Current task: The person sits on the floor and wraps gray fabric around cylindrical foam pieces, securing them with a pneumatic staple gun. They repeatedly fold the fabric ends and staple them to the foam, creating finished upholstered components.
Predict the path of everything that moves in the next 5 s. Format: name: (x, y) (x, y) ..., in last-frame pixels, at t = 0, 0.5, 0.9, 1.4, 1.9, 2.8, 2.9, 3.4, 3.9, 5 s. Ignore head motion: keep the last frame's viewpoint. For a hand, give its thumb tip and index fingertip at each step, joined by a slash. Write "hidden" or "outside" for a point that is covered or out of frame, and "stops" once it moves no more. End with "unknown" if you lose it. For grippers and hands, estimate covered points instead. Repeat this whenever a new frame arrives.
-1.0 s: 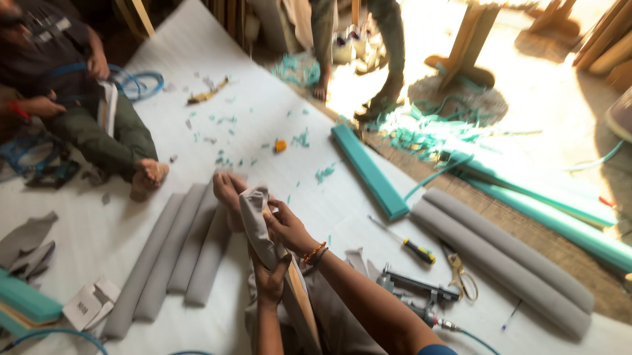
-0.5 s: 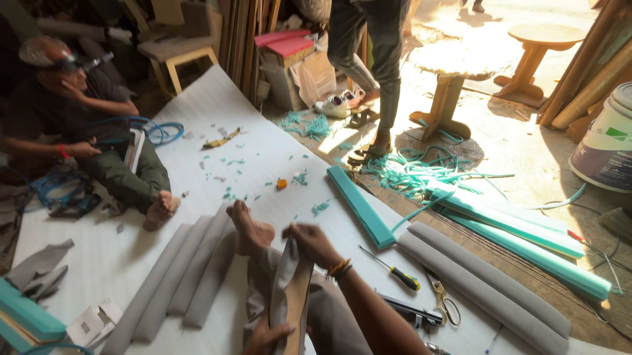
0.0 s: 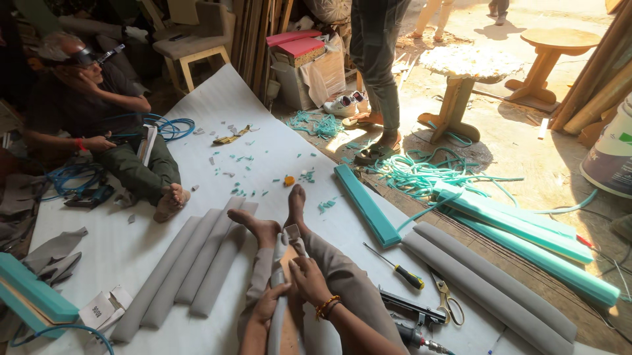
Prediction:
wooden slat wrapped in gray fabric: (286, 296) outside outside outside outside outside outside outside outside outside
pneumatic staple gun: (410, 320) (410, 320) (410, 320) (410, 320) (410, 320) (410, 320) (410, 320) (410, 320) (412, 340) (316, 301)
left hand: (287, 286)/(288, 274) (296, 335)/(282, 306) (281, 323)/(281, 310) (281, 321)/(283, 308) (295, 322)/(289, 303) (289, 328)/(288, 316) (292, 327)/(288, 314) (298, 341)/(293, 314) (302, 344)/(296, 322) (300, 348)/(296, 327)
right hand: (291, 261)/(294, 257) (297, 304)/(295, 307) (294, 313)/(297, 304) (298, 328)/(294, 312) (302, 324)/(298, 317) (299, 306)/(305, 320) (299, 308)/(305, 321) (294, 308)/(297, 320) outside/(413, 347) (318, 305)/(322, 302)

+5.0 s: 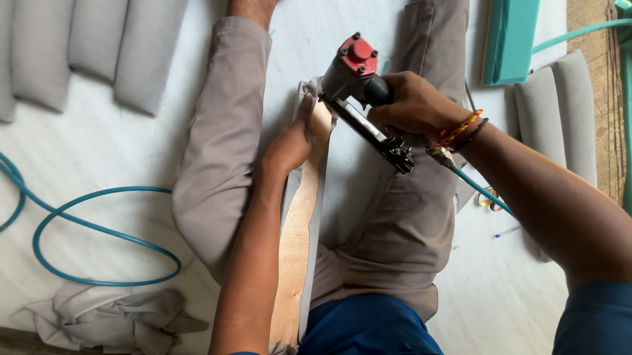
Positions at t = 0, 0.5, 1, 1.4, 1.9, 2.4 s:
wooden slat wrapped in gray fabric: (302, 215) (306, 217) (305, 216) (303, 219) (316, 219) (315, 225)
pneumatic staple gun: (363, 94) (353, 95) (356, 103) (333, 19) (339, 17) (339, 17)
left hand: (309, 125)/(307, 92) (312, 126)/(307, 92) (313, 124)/(307, 92) (310, 126)/(292, 95) (325, 154)/(323, 133) (328, 162)/(325, 138)
right hand: (374, 116)/(375, 107) (365, 114)/(367, 105) (368, 122)/(372, 114) (353, 35)/(337, 11) (356, 121)/(353, 132) (359, 138)/(344, 152)

